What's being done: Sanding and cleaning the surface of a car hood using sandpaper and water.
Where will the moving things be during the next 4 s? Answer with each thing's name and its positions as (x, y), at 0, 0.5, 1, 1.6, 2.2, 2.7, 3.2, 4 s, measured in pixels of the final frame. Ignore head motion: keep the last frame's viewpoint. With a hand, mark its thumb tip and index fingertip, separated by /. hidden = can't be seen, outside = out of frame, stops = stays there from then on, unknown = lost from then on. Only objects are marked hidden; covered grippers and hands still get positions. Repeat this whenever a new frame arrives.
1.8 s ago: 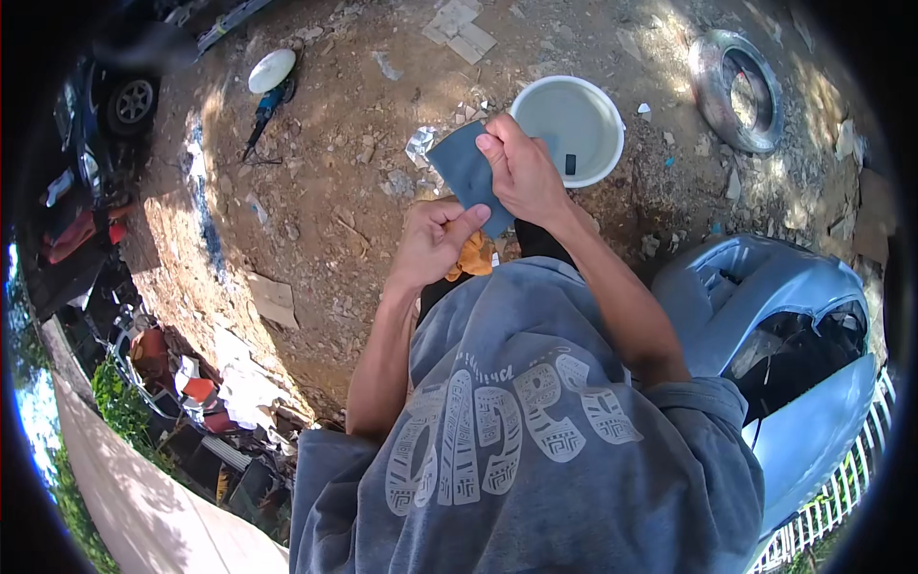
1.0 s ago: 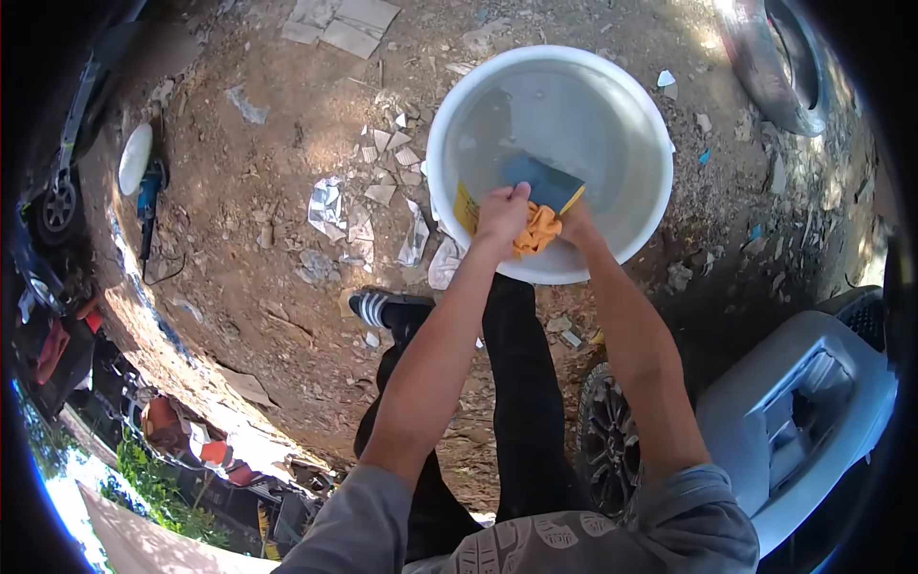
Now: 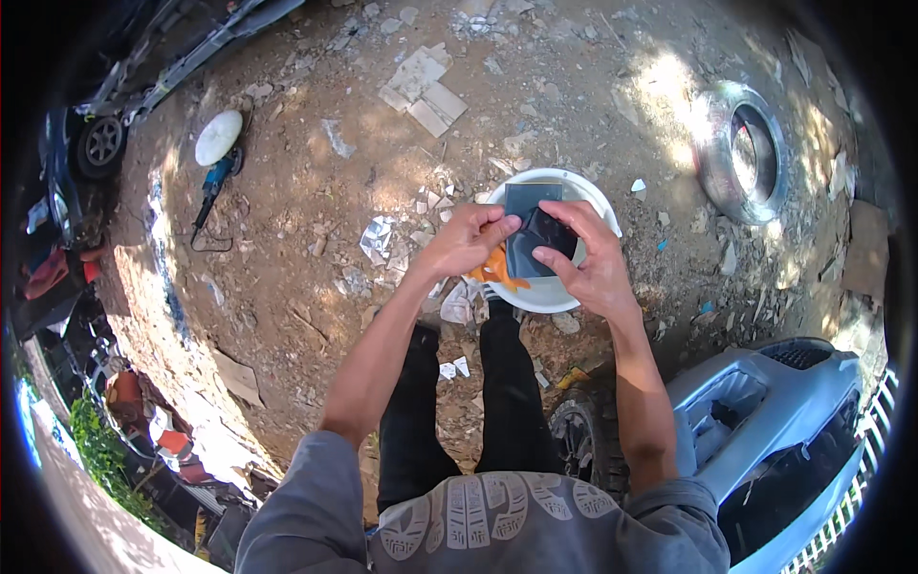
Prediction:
blue-gray sandpaper sheet: (528, 227) (114, 323) (73, 439) (68, 419) (66, 365) (69, 329) (61, 309) (59, 271)
orange cloth: (495, 268) (169, 386) (105, 456) (87, 430) (86, 375) (82, 342) (72, 315) (61, 284)
small black sanding block: (552, 234) (67, 431) hidden (61, 460) (66, 384) (67, 345) (56, 323) (53, 281)
left hand: (515, 217)/(516, 232) (143, 348)/(141, 333) (85, 446)/(81, 431) (74, 423)/(71, 412) (72, 370)/(75, 362) (72, 338)/(74, 333) (64, 308)/(64, 301) (56, 277)/(57, 270)
right hand: (541, 254)/(544, 200) (133, 365)/(96, 323) (78, 445)/(63, 443) (69, 420)/(59, 421) (69, 375)/(58, 356) (67, 328)/(68, 319) (63, 319)/(58, 311) (61, 267)/(60, 265)

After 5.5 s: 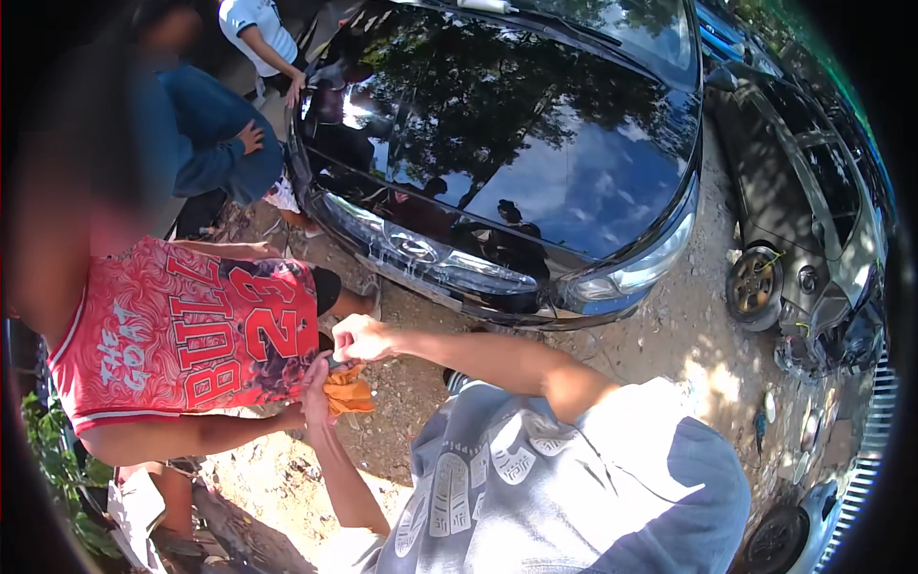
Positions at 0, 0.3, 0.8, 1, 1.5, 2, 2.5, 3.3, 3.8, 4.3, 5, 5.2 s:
blue-gray sandpaper sheet: (340, 364) (344, 352) (602, 405) (602, 400) (604, 385) (586, 396) (546, 402) hidden hidden (500, 412) (558, 284) (571, 262)
orange cloth: (346, 393) (345, 387) (365, 496) (359, 497) (323, 422) (307, 361) (367, 151) (463, 78) (557, 98) (447, 60) (512, 49) (534, 59)
small black sanding block: hidden hidden hidden hidden (604, 385) (584, 397) (546, 402) hidden hidden hidden hidden hidden
left hand: (324, 363)/(331, 351) (327, 354)/(331, 341) (329, 450)/(342, 443) (322, 452)/(330, 444) (310, 419)/(317, 408) (293, 342)/(306, 337) (362, 137)/(369, 142) (478, 85)/(467, 69) (558, 105)/(559, 100) (463, 64)/(452, 54) (519, 55)/(516, 48) (544, 65)/(539, 56)
right hand: (341, 361)/(344, 358) (348, 355)/(351, 345) (586, 412)/(600, 405) (591, 440)/(599, 439) (594, 378)/(596, 384) (576, 387)/(576, 393) (538, 388)/(538, 395) (467, 418)/(467, 429) (478, 410)/(479, 418) (503, 398)/(501, 408) (557, 281)/(555, 289) (573, 260)/(568, 269)

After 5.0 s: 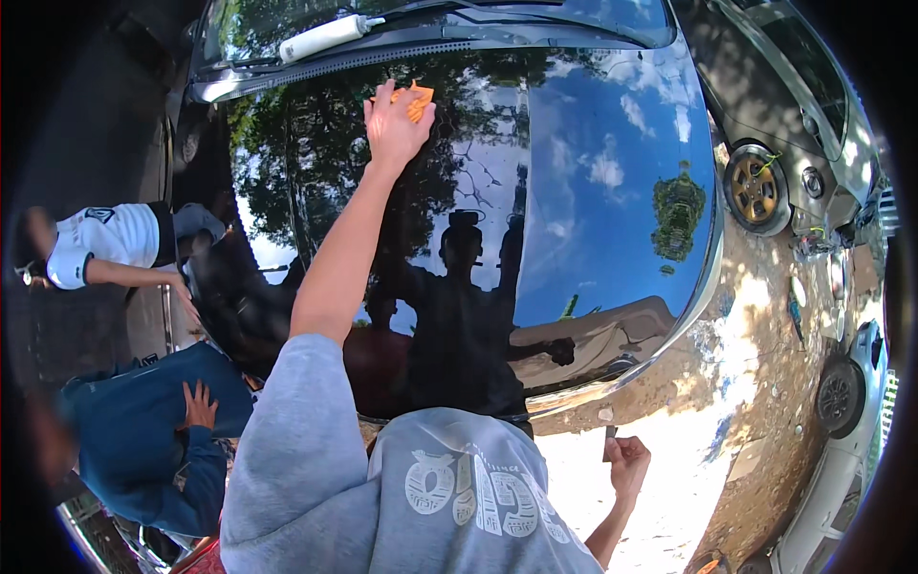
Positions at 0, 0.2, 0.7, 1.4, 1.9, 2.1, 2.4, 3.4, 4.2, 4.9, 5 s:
blue-gray sandpaper sheet: (610, 441) (618, 417) (480, 252) (469, 193) (476, 242) (482, 154) (473, 171) (470, 231) (503, 157) (492, 198) (484, 214)
orange cloth: (413, 102) (457, 105) (471, 159) (318, 139) (315, 136) (315, 133) (316, 137) (322, 129) (326, 124) stops
small black sanding block: hidden hidden (477, 252) (467, 193) (474, 243) hidden hidden hidden hidden hidden hidden
left hand: (430, 108)/(418, 95) (477, 110)/(461, 96) (474, 164)/(466, 157) (335, 133)/(313, 115) (331, 130)/(312, 114) (332, 130)/(315, 114) (331, 129)/(314, 115) (338, 129)/(318, 113) stops
right hand: (608, 439)/(608, 446) (620, 420)/(616, 424) (485, 273)/(490, 262) (479, 207)/(476, 198) (481, 251)/(481, 246) (487, 184)/(486, 167) (480, 175)/(471, 159) (473, 228)/(462, 211) (494, 161)/(494, 155) (489, 210)/(486, 199) (480, 204)/(481, 195)

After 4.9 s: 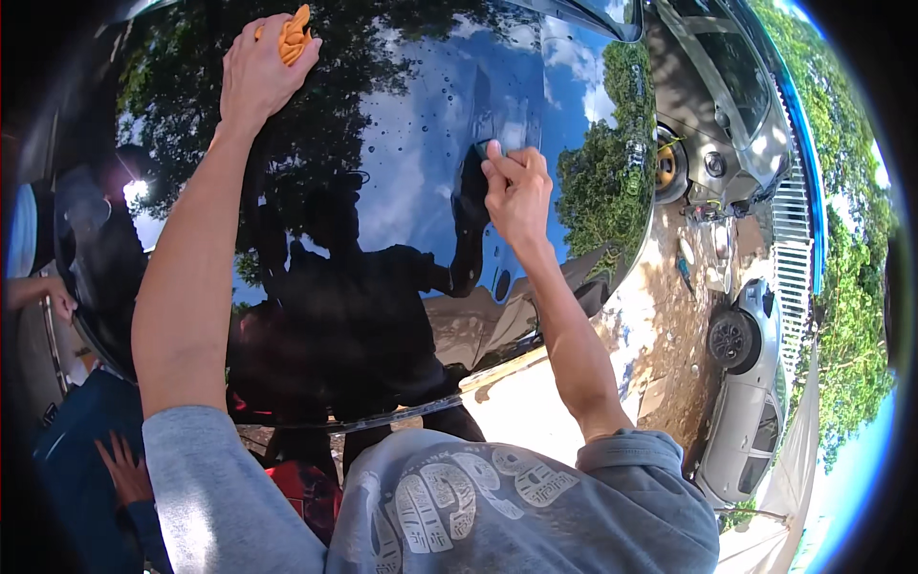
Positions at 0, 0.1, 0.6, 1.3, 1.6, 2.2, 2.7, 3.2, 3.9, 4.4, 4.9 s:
blue-gray sandpaper sheet: (493, 154) (490, 169) (499, 175) (489, 161) (502, 130) (496, 148) (483, 143) (502, 151) (482, 140) (481, 151) (489, 124)
right hand: (488, 166)/(487, 153) (487, 158)/(487, 149) (495, 169)/(490, 153) (490, 160)/(489, 148) (496, 145)/(499, 132) (491, 164)/(488, 146) (486, 158)/(482, 148) (490, 156)/(487, 145) (488, 162)/(480, 144) (482, 160)/(474, 140) (488, 172)/(483, 154)

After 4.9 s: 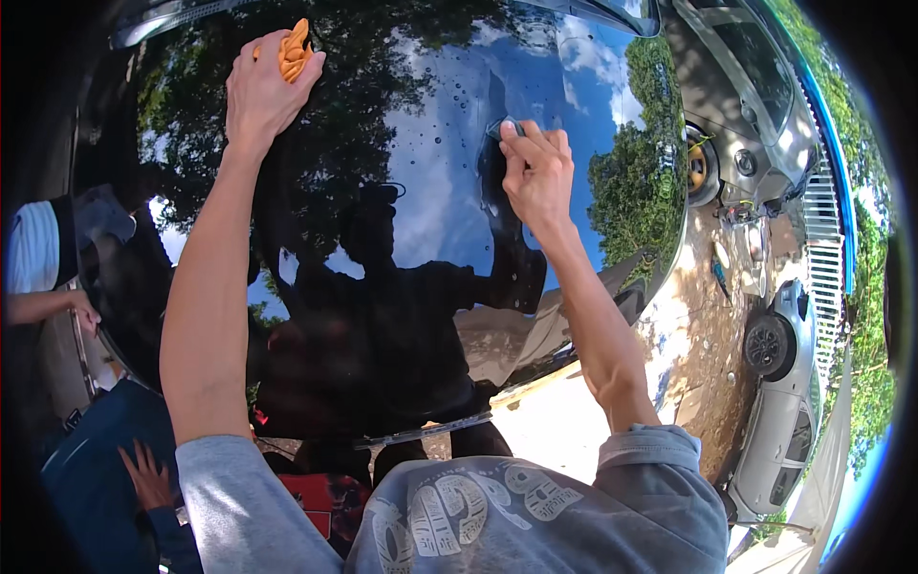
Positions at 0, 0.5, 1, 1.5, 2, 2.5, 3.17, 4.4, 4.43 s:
blue-gray sandpaper sheet: (509, 132) (510, 164) (502, 186) (492, 133) (501, 100) (584, 231) (490, 141) (506, 141) (513, 152)
orange cloth: (293, 52) (295, 52) (295, 53) (293, 51) (293, 54) (519, 177) (257, 130) (270, 140) (272, 136)
small black sanding block: hidden hidden hidden hidden hidden (583, 232) (488, 143) hidden hidden
left hand: (317, 55)/(285, 33) (325, 56)/(288, 31) (325, 56)/(288, 33) (321, 56)/(283, 32) (317, 55)/(285, 37) (516, 192)/(516, 182) (281, 138)/(242, 109) (296, 124)/(254, 102) (296, 124)/(254, 103)
right hand: (511, 183)/(505, 164) (512, 170)/(505, 150) (506, 170)/(496, 151) (493, 134)/(484, 118) (498, 148)/(492, 134) (578, 241)/(588, 220) (512, 161)/(495, 148) (513, 154)/(504, 142) (512, 153)/(504, 141)

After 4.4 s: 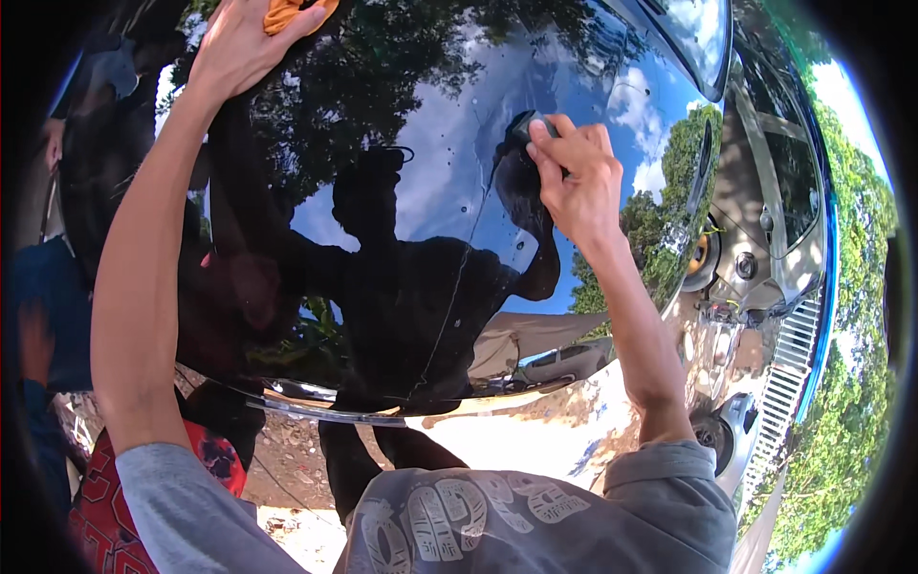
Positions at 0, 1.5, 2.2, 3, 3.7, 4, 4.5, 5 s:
blue-gray sandpaper sheet: (538, 129) (533, 111) (535, 104) (521, 136) (523, 111) (520, 123) (714, 154) (601, 140)
orange cloth: (294, 11) (294, 4) (296, 1) (291, 0) (278, 66) (324, 204) (501, 68) (294, 209)
small black sanding block: hidden hidden hidden hidden hidden hidden (713, 154) (600, 143)
left hand: (323, 7)/outside (332, 5)/outside (320, 10)/outside (311, 10)/outside (305, 76)/(266, 46) (360, 217)/(312, 198) (532, 76)/(515, 71) (338, 180)/(292, 187)
right hand: (536, 130)/(533, 113) (535, 125)/(535, 111) (526, 125)/(527, 111) (526, 140)/(518, 128) (542, 144)/(527, 125) (522, 127)/(507, 115) (706, 166)/(717, 149) (605, 151)/(602, 123)

